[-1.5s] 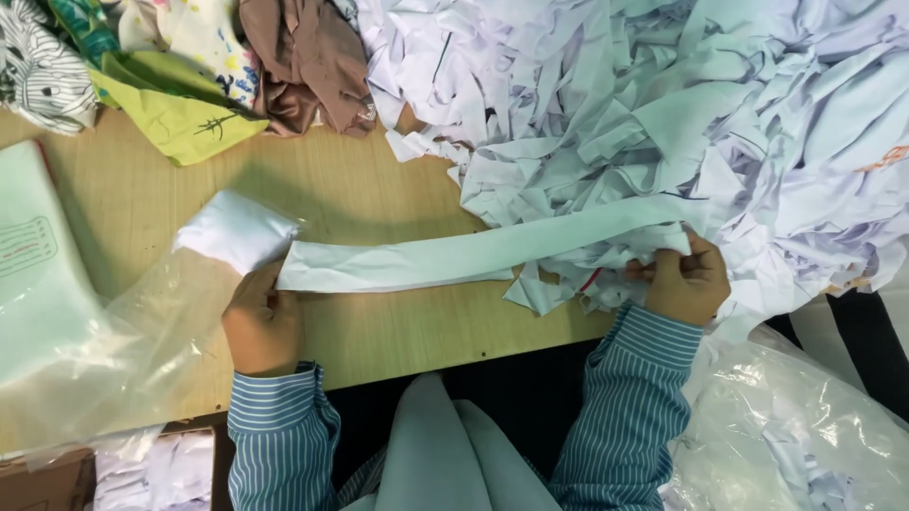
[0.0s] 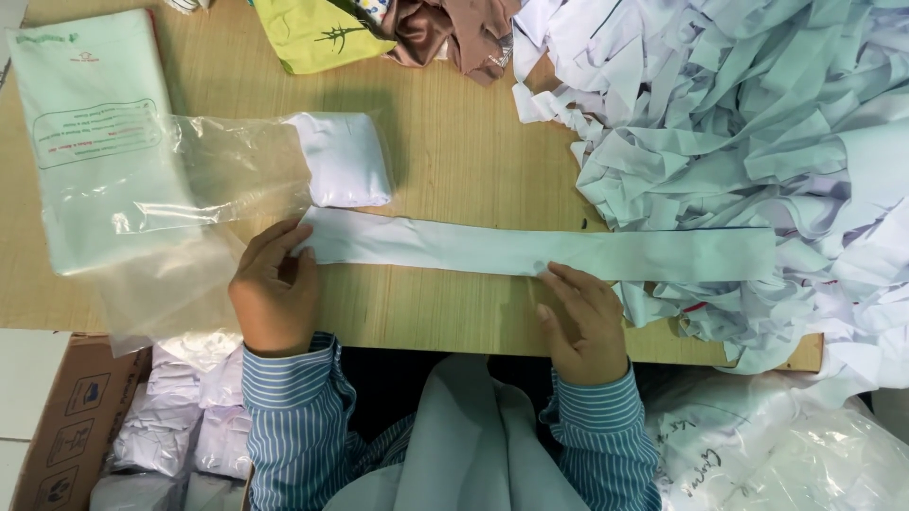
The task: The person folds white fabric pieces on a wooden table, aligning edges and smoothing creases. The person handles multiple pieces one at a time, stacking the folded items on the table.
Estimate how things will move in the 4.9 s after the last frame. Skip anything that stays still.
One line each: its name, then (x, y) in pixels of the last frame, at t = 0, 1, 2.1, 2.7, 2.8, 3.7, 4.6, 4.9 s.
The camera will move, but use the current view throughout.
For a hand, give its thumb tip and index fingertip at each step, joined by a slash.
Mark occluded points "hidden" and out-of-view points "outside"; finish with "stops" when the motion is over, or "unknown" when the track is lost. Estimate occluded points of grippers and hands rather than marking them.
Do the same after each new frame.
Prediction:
long white fabric strip: (533, 253) (546, 252) (485, 255) (498, 259) (501, 257) (430, 260) (426, 269) (425, 273)
left hand: (306, 250)/(305, 229) (472, 278)/(478, 266) (472, 272)/(466, 257) (363, 243)/(362, 242) (337, 244)/(333, 240) (341, 245)/(308, 219) (333, 249)/(328, 247) (334, 251)/(330, 248)
right hand: (541, 305)/(544, 276) (623, 296)/(694, 273) (543, 286)/(554, 264) (669, 288)/(674, 281) (678, 285)/(692, 274) (675, 273)/(692, 268) (540, 276)/(568, 266) (556, 272)/(568, 260)

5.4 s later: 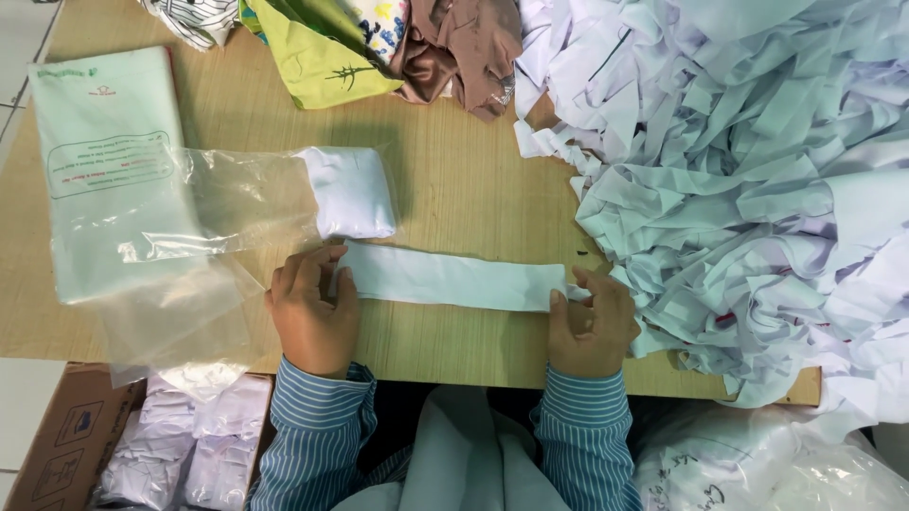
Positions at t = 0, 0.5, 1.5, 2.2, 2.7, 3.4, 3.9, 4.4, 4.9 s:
long white fabric strip: (454, 280) (468, 287) (558, 258) stops
white fabric strip with jagged edge: hidden hidden (704, 189) (730, 210) (681, 252) (620, 278) (603, 268) (604, 230) (538, 250)
left hand: (341, 272)/(341, 258) (336, 272)/(346, 262) (689, 240)/(690, 211) (677, 221)/(683, 215) (609, 337)/(605, 335) (622, 265)/(618, 261) (616, 247)/(632, 223) (551, 207)/(579, 147) (505, 171)/(530, 163)
right hand: (558, 285)/(573, 270) (527, 301)/(527, 294) (629, 289)/(627, 277) (631, 293)/(624, 279) (648, 298)/(640, 276) (568, 341)/(560, 343) (575, 358)/(565, 360) (653, 300)/(648, 291) (564, 336)/(563, 318)

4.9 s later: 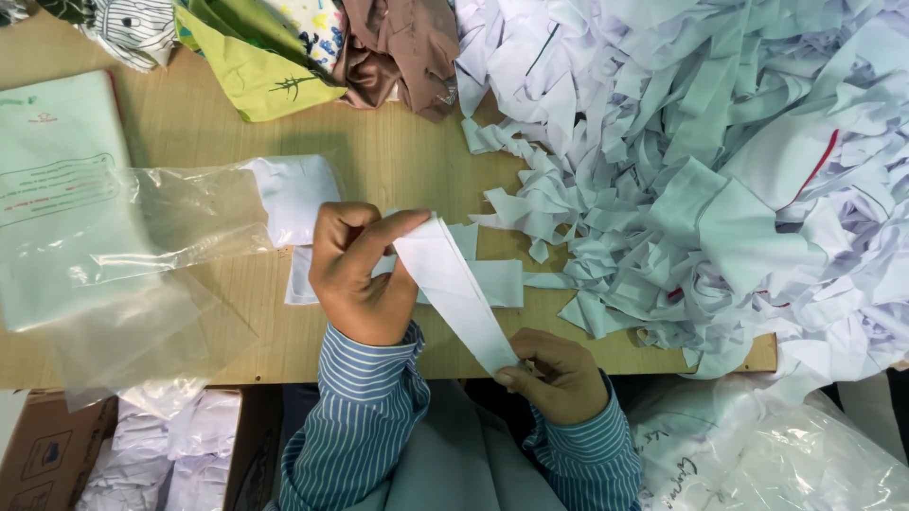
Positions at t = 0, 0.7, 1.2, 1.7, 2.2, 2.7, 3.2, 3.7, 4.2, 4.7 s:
white fabric strip with jagged edge: (454, 291) (446, 243) (463, 251) (451, 284) (434, 277) (432, 288) (436, 280) (437, 299) (392, 316) (387, 326)
left hand: (406, 219)/(425, 213) (359, 171)/(359, 164) (453, 215)/(460, 216) (431, 249)/(440, 242) (334, 260)/(329, 248) (415, 287)/(419, 227) (361, 256)/(351, 225) (351, 275)/(369, 279) (313, 268)/(313, 269) (286, 267)/(282, 264)
right hand: (496, 370)/(494, 352) (548, 326)/(540, 323) (481, 305)/(479, 309) (501, 340)/(462, 305) (523, 278)/(539, 263) (474, 324)/(490, 226) (503, 298)/(501, 283) (488, 298)/(484, 301) (462, 322)/(461, 336) (480, 325)/(482, 354)

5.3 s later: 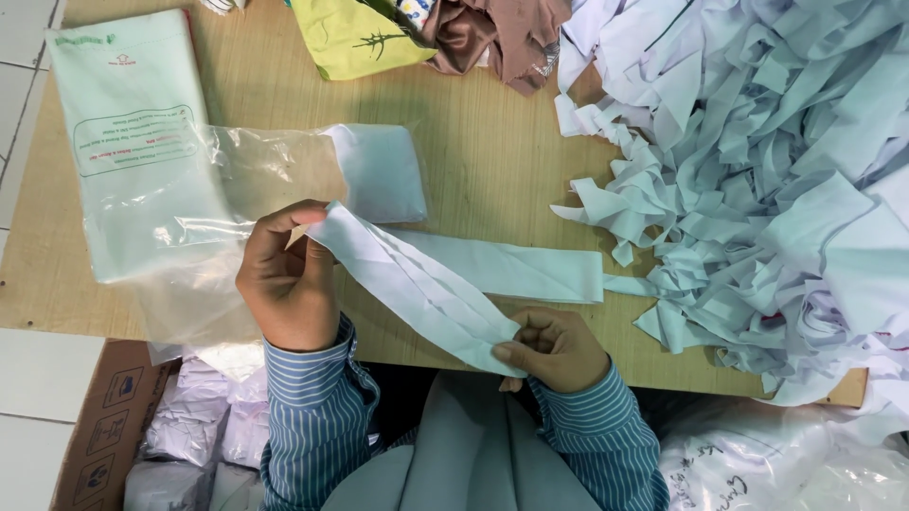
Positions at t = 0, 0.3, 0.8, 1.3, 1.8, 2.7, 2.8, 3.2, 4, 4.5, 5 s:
white fabric strip with jagged edge: (419, 291) (471, 272) (526, 302) (482, 288) (482, 256) (486, 263) (488, 266) (578, 275) stops
triangular white fabric piece: hidden hidden hidden hidden hidden (787, 218) (787, 218) (787, 218) (760, 226) (698, 266) (640, 320)
left hand: (317, 223)/(320, 221) (358, 230)/(356, 228) (484, 286)/(488, 282) (413, 235)/(406, 219) (363, 235)/(349, 217) (471, 306)/(445, 251) (470, 308)/(446, 252) (508, 308)/(501, 268) (759, 198)/(742, 204) (744, 342)/(708, 343) (675, 245)/(720, 279)
right hand: (491, 353)/(493, 347) (569, 301)/(572, 305) (511, 352)/(520, 255) (499, 355)/(484, 336) (576, 264)/(575, 258) (487, 306)/(506, 253) (486, 308)/(508, 256) (606, 310)/(625, 275) (716, 324)/(712, 314) (720, 342)/(720, 296) (676, 364)/(674, 369)

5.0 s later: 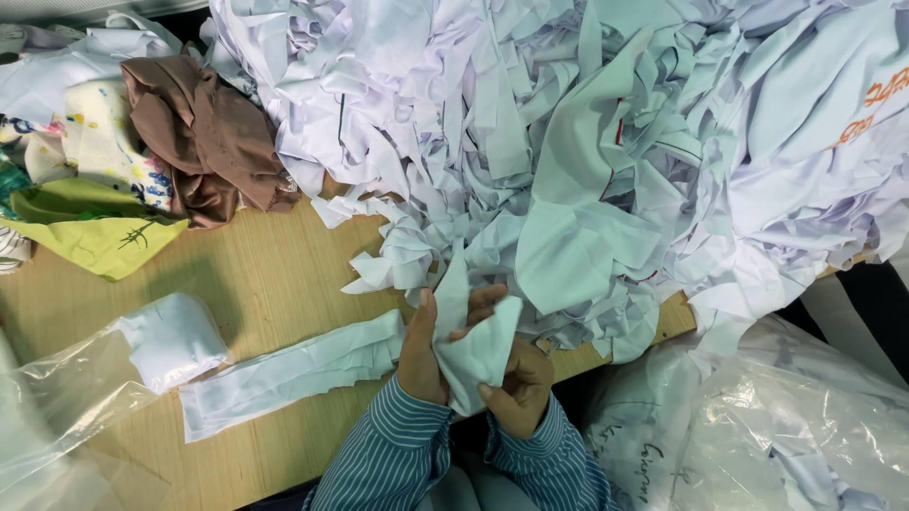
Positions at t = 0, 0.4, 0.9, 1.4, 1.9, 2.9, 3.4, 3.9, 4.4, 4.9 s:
triangular white fabric piece: (476, 348) (472, 345) (457, 346) (426, 361) (428, 378) (367, 410) (411, 343) (363, 365) (381, 404) (378, 413)
left hand: (422, 290)/(495, 292) (424, 291)/(451, 275) (439, 321)/(439, 285) (383, 335)/(382, 331) (366, 351)/(372, 310) (316, 424)/(301, 413) (307, 362)/(294, 382) (260, 377)/(262, 356) (313, 377)/(359, 335) (279, 407)/(363, 386)
right hand: (483, 382)/(494, 384) (526, 338)/(529, 338) (487, 338)/(483, 312) (449, 353)/(436, 333) (449, 345)/(447, 346) (390, 404)/(379, 385) (479, 293)/(474, 292) (411, 380)/(413, 371) (383, 406)/(368, 419) (391, 409)/(366, 413)

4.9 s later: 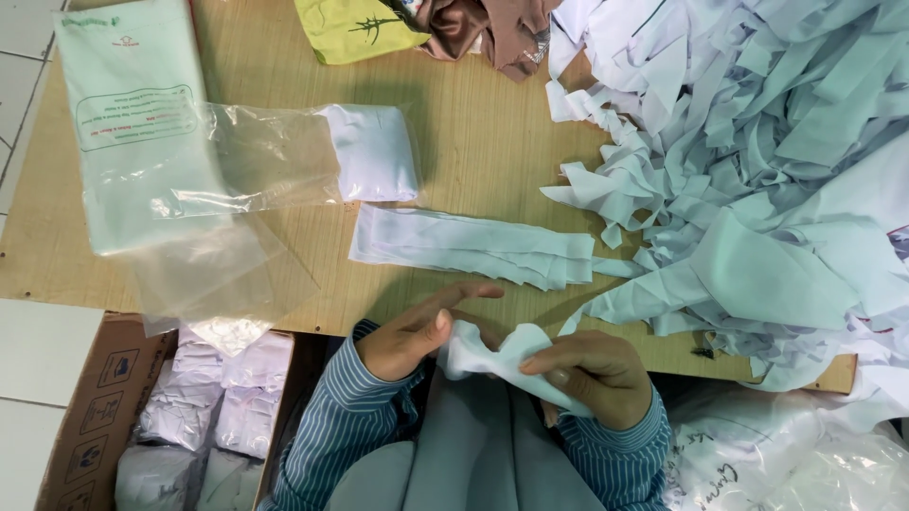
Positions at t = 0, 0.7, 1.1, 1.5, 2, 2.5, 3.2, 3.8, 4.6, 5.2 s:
triangular white fabric piece: (504, 359) (467, 295) (445, 233) (425, 222) (429, 234) (417, 239) stops
tapered white fabric scrap: (642, 295) (642, 295) (642, 295) (642, 295) (642, 295) (642, 295) (642, 295) (665, 294) (522, 303) (486, 318)
clear plastic bag of folded white fabric: (320, 156) (320, 156) (306, 164) (282, 168) stops
left hand: (445, 316)/(503, 327) (409, 261)/(438, 252) (393, 212)/(414, 178) (368, 214)/(372, 166) (455, 264)/(446, 234) (547, 297)/(534, 237) (560, 310)/(548, 243) (561, 310)/(549, 244) (552, 307)/(551, 241) (560, 316)/(554, 249)
right hand: (551, 372)/(525, 365) (538, 316)/(522, 285) (524, 288)/(513, 262) (543, 246)/(543, 227) (553, 237)/(556, 215) (644, 258)/(656, 232) (572, 296)/(574, 286) (610, 312)/(612, 309) (567, 307)/(570, 287) (513, 371)/(508, 356)

